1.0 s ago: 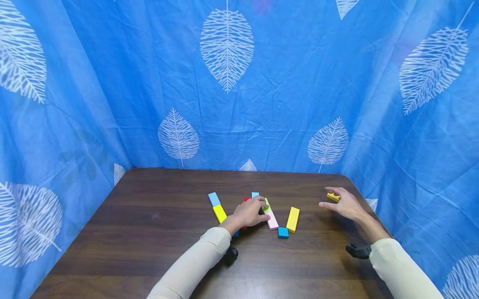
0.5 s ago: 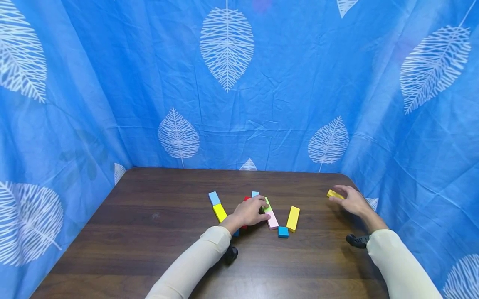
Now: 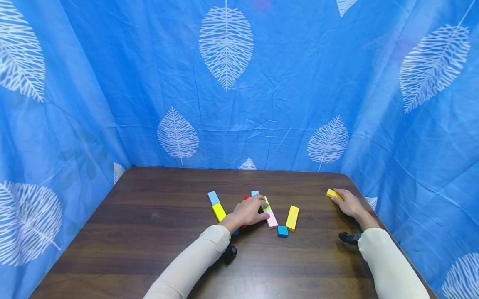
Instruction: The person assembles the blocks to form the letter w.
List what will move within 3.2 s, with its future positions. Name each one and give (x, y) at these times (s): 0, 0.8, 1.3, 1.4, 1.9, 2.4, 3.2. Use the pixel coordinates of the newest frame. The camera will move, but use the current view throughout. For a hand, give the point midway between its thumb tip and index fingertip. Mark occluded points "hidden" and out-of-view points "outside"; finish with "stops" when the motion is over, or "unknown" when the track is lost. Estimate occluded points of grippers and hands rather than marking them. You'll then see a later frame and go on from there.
yellow rectangular block: (334, 194) (326, 196) (313, 196) (311, 197) (302, 199) (298, 200) hidden
right hand: (336, 194) (328, 196) (314, 196) (312, 197) (303, 200) (301, 195) unknown

